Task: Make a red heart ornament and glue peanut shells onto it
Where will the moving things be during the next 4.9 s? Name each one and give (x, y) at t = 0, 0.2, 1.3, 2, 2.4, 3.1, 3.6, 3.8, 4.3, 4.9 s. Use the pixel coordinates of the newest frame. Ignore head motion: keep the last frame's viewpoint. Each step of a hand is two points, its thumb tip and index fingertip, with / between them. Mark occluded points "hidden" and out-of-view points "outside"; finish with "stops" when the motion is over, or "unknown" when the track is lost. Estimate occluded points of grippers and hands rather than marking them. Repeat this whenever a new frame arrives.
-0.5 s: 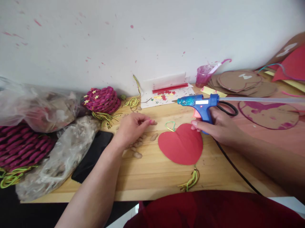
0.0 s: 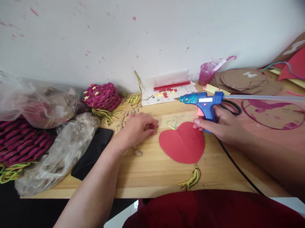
blue hot glue gun: (205, 103) (205, 102) (205, 103) (205, 103) (202, 106) (208, 101) (210, 102) (206, 104) (210, 109) (223, 108)
peanut shell half: hidden hidden hidden hidden hidden (155, 115) (165, 125) (170, 131) (173, 131) (165, 119)
left hand: (154, 131)/(157, 129) (150, 120)/(151, 121) (153, 126)/(153, 129) (152, 125)/(154, 127) (150, 125)/(153, 126) (155, 117)/(154, 117) (164, 128)/(162, 123) (167, 133)/(170, 130) (169, 134)/(173, 131) (166, 120)/(163, 118)
right hand: (194, 119)/(199, 122) (194, 119)/(199, 122) (194, 119)/(199, 121) (194, 120)/(202, 121) (194, 122)/(204, 124) (197, 116)/(203, 120) (199, 119)/(204, 119) (201, 124)/(204, 118) (200, 118)/(204, 124) (212, 117)/(210, 133)

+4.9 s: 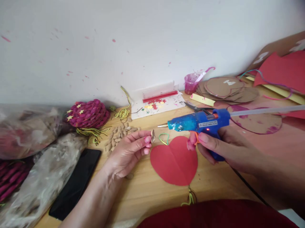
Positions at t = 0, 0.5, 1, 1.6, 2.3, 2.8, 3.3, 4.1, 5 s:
blue hot glue gun: (206, 124) (202, 129) (201, 130) (201, 131) (201, 130) (201, 130) (200, 131) (199, 143) (199, 143)
right hand: (196, 135)/(198, 149) (193, 140)/(193, 151) (191, 142)/(193, 154) (191, 144)/(195, 157) (191, 142)/(196, 155) (190, 142)/(195, 155) (191, 143)/(196, 156) (189, 158)/(172, 147) (188, 156)/(178, 151)

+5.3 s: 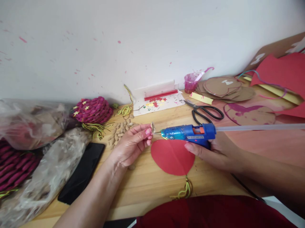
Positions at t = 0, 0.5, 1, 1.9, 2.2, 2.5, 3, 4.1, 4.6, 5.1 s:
blue hot glue gun: (194, 134) (195, 133) (193, 129) (191, 123) stops
left hand: (153, 131)/(152, 129) (153, 130)/(151, 128) (154, 130)/(152, 129) (163, 144)/(166, 141) (162, 144)/(167, 140) (162, 144)/(167, 141) (162, 144)/(167, 140) (159, 142)/(164, 139) stops

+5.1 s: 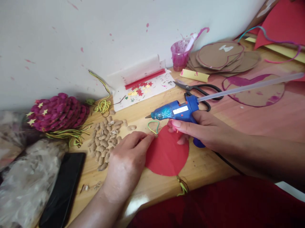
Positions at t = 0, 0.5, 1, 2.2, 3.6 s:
left hand: (146, 142)/(154, 137) (147, 143)/(155, 137) (145, 146)/(155, 136) (151, 155)/(156, 136) (146, 156)/(156, 135)

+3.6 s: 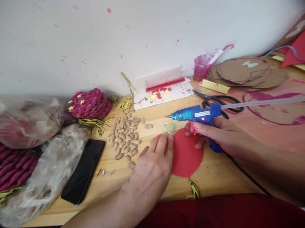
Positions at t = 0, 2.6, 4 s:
blue hot glue gun: (203, 116) (203, 110) (204, 110)
left hand: (160, 154)/(172, 136) (134, 165)/(126, 176) (151, 133)/(151, 130)
right hand: (190, 123)/(189, 130) (192, 116)/(195, 122) (192, 117)/(192, 122)

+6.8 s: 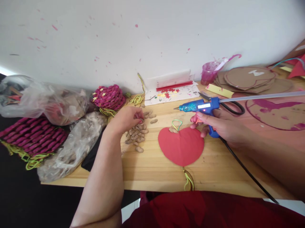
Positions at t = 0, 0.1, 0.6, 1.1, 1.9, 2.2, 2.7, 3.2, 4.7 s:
left hand: (139, 121)/(142, 119) (140, 120)/(144, 119) (145, 118)/(148, 118) (145, 119)/(146, 119) (141, 109)/(146, 108) (140, 112)/(145, 111) (134, 110)/(138, 109) (133, 112)/(137, 108) (140, 113)/(142, 113)

